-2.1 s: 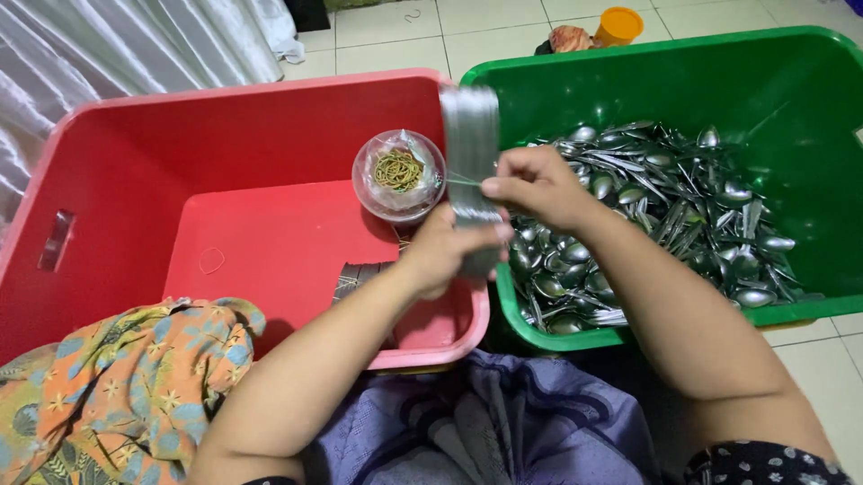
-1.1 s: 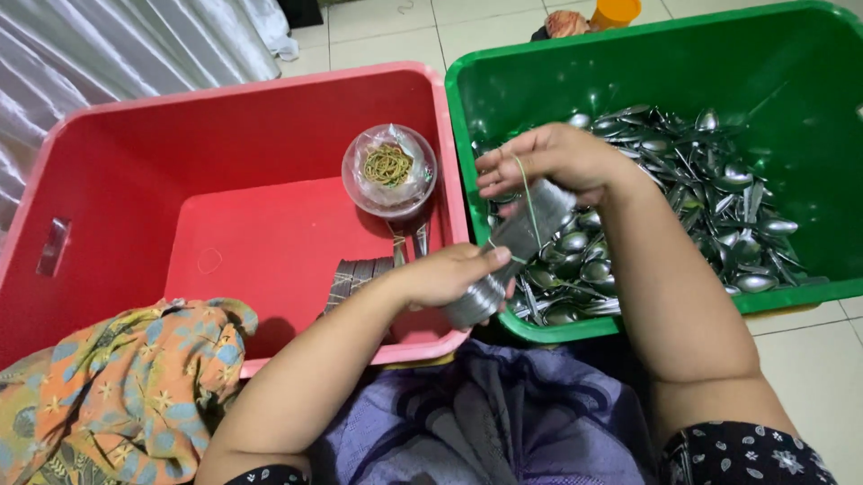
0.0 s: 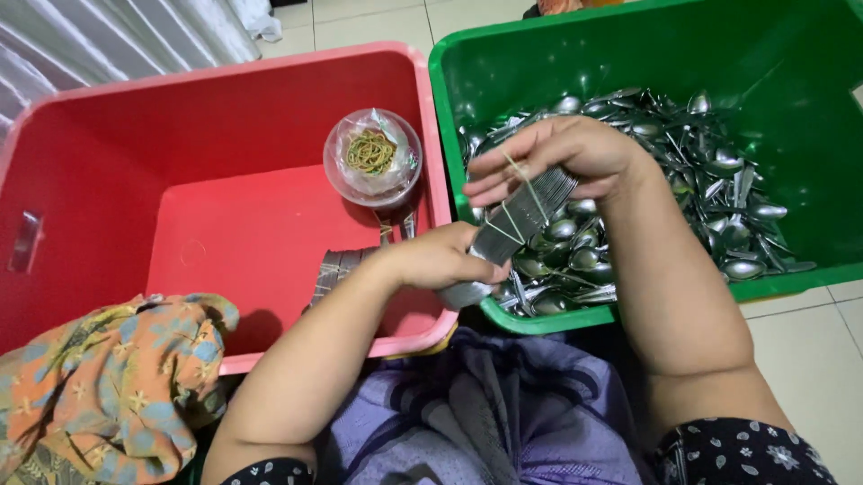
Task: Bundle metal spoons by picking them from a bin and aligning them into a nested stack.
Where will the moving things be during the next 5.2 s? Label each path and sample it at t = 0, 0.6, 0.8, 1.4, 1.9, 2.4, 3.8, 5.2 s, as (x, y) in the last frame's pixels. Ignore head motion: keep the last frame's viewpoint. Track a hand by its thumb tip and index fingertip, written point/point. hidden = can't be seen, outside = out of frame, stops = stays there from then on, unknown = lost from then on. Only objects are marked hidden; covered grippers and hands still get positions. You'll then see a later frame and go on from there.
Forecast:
rubber-banded bundle of metal spoons: (510, 229) (463, 194) (481, 209) (491, 200) (327, 209) (289, 276) (301, 295) (301, 295)
yellow-green rubber band: (523, 182) (501, 98) (513, 125) (495, 184) (354, 237) (289, 262) hidden (302, 285)
left hand: (498, 276)/(497, 279) (474, 205)/(491, 208) (480, 240)/(491, 253) (484, 255)/(514, 231) (337, 252)/(346, 239) (281, 294)/(294, 294) (401, 156)/(401, 144) (508, 165)/(501, 157)
right hand: (524, 178)/(477, 164) (592, 97)/(478, 108) (581, 115)/(502, 151) (577, 51)/(507, 95) (507, 102)/(505, 124) (508, 103)/(513, 126) (502, 138)/(506, 133) (557, 186)/(555, 193)

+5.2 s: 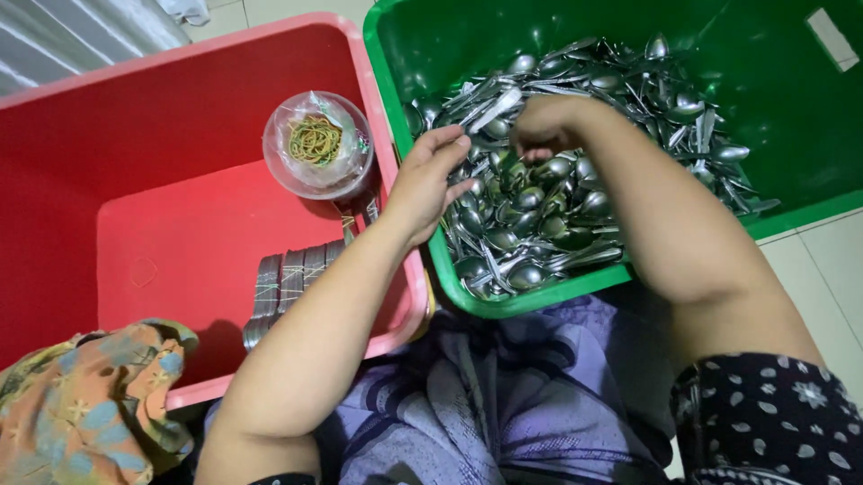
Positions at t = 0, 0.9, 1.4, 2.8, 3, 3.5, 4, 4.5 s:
nested stack of metal spoons: hidden (434, 148) (433, 134) (441, 145) (436, 145) (428, 131) (425, 134) (413, 137)
left hand: (464, 136)/(458, 127) (461, 141)/(457, 135) (463, 145)/(459, 136) (473, 160)/(465, 128) (465, 152)/(455, 123) (440, 129)/(459, 134) (438, 132)/(454, 132) (418, 130)/(430, 133)
right hand: (523, 150)/(521, 158) (551, 172)/(557, 152) (539, 185)/(549, 171) (477, 206)/(483, 200) (481, 208)/(485, 202) (486, 198)/(489, 197) (490, 142)/(501, 134) (438, 177)/(439, 188)

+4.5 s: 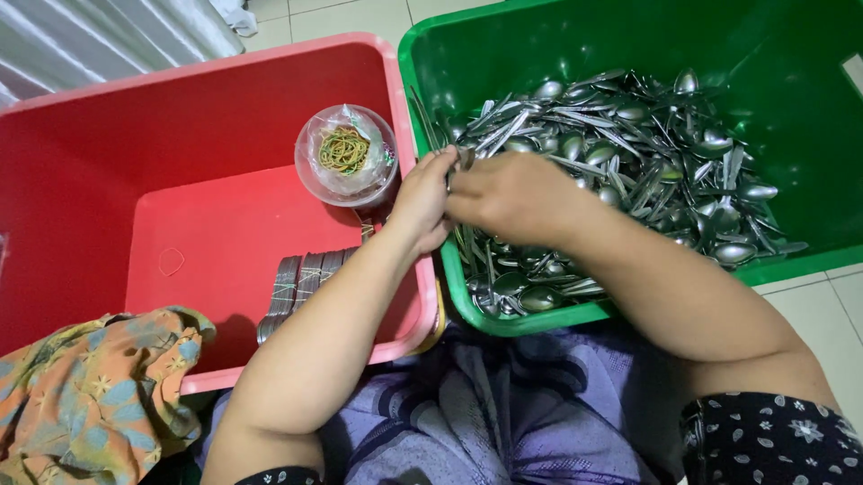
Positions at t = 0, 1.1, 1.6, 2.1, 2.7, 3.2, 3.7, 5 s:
left hand: (444, 148)/(455, 152) (471, 157)/(465, 140) (476, 160)/(470, 143) (467, 163)/(460, 142) (450, 153)/(453, 143) (471, 172)/(456, 142) (464, 152)/(458, 141) (462, 148)/(460, 143)
right hand: (459, 194)/(459, 204) (485, 237)/(487, 211) (502, 215)/(507, 204) (500, 148)/(494, 143) (452, 159)/(450, 167) (532, 196)/(546, 187) (547, 195)/(557, 177) (550, 253)/(551, 227)

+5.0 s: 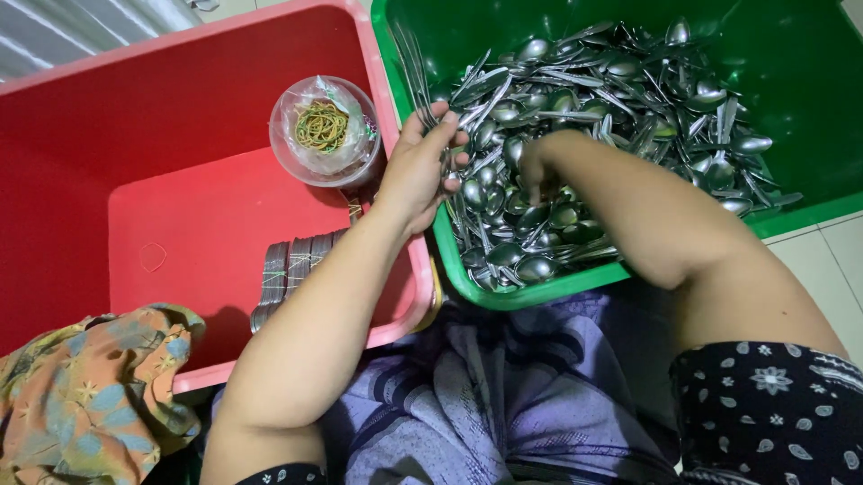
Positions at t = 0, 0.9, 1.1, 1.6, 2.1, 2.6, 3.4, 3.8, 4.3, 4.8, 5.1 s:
left hand: (449, 113)/(446, 108) (439, 115)/(451, 114) (414, 97)/(443, 109) (452, 119)/(445, 117) (453, 118)/(449, 117) (449, 122)/(448, 116) (442, 118)/(441, 112) (450, 116)/(448, 118) (448, 116)/(445, 118) (435, 113)/(444, 112) (433, 111)/(444, 112)
right hand: (544, 221)/(545, 193) (473, 148)/(460, 143) (454, 141)/(438, 116) (539, 185)/(554, 178) (527, 179)/(532, 180) (504, 132)/(497, 130) (462, 111)/(475, 120) (466, 203)/(470, 191) (488, 163)/(488, 171) (475, 119)/(469, 122) (455, 129)/(448, 128)

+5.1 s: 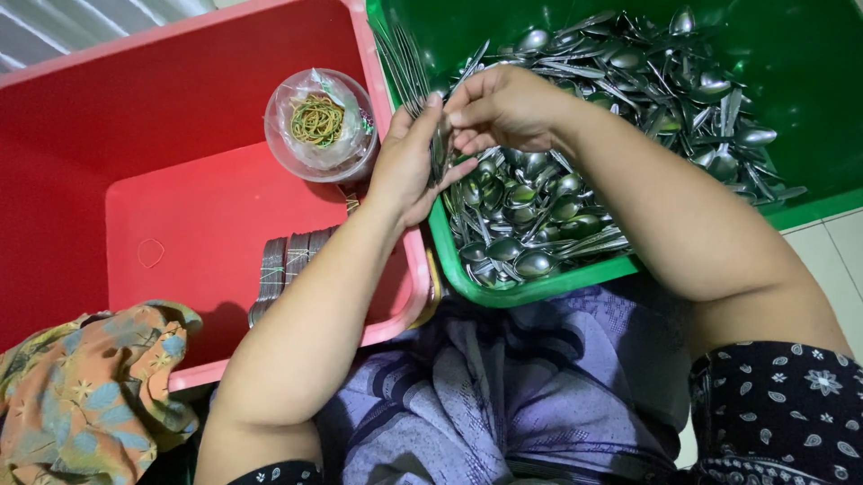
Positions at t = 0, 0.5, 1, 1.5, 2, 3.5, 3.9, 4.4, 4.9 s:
nested stack of metal spoons: (421, 108) (428, 111) (432, 113) (427, 117) (418, 112) (425, 113) (423, 114) (398, 104) (414, 108)
left hand: (431, 101)/(443, 102) (452, 108)/(442, 104) (456, 110)/(448, 106) (450, 111)/(441, 108) (435, 108)/(435, 102) (446, 109)/(437, 104) (445, 114)/(440, 103) (412, 99)/(419, 93) (437, 110)/(426, 94)
right hand: (455, 119)/(448, 119) (472, 156)/(468, 152) (477, 166)/(482, 162) (497, 121)/(504, 122) (452, 115)/(451, 99) (481, 192)/(478, 183) (528, 65)/(513, 60) (424, 138)/(439, 139) (521, 159)/(512, 160)

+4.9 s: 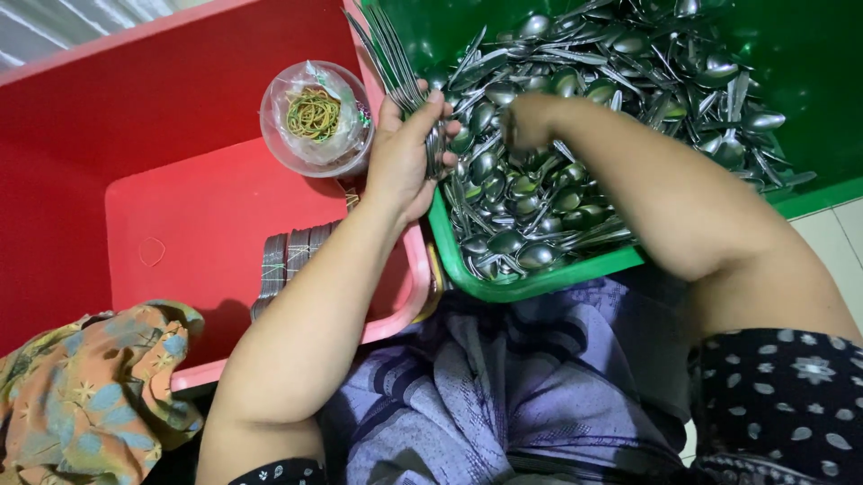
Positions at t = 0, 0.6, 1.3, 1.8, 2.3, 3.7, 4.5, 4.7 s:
nested stack of metal spoons: (410, 97) (413, 101) (404, 94) (394, 89) (417, 102) (391, 83) (467, 75) (466, 79)
left hand: (433, 99)/(423, 83) (436, 99)/(426, 86) (413, 83)/(423, 86) (405, 83)/(408, 70) (438, 108)/(430, 88) (410, 88)/(403, 76) (487, 160)/(473, 90) (492, 163)/(486, 127)
right hand: (522, 148)/(512, 149) (531, 186)/(523, 179) (462, 49)/(438, 11) (435, 96)/(426, 99) (529, 181)/(509, 172) (440, 141)/(437, 117) (468, 40)/(467, 42) (468, 24)/(455, 32)

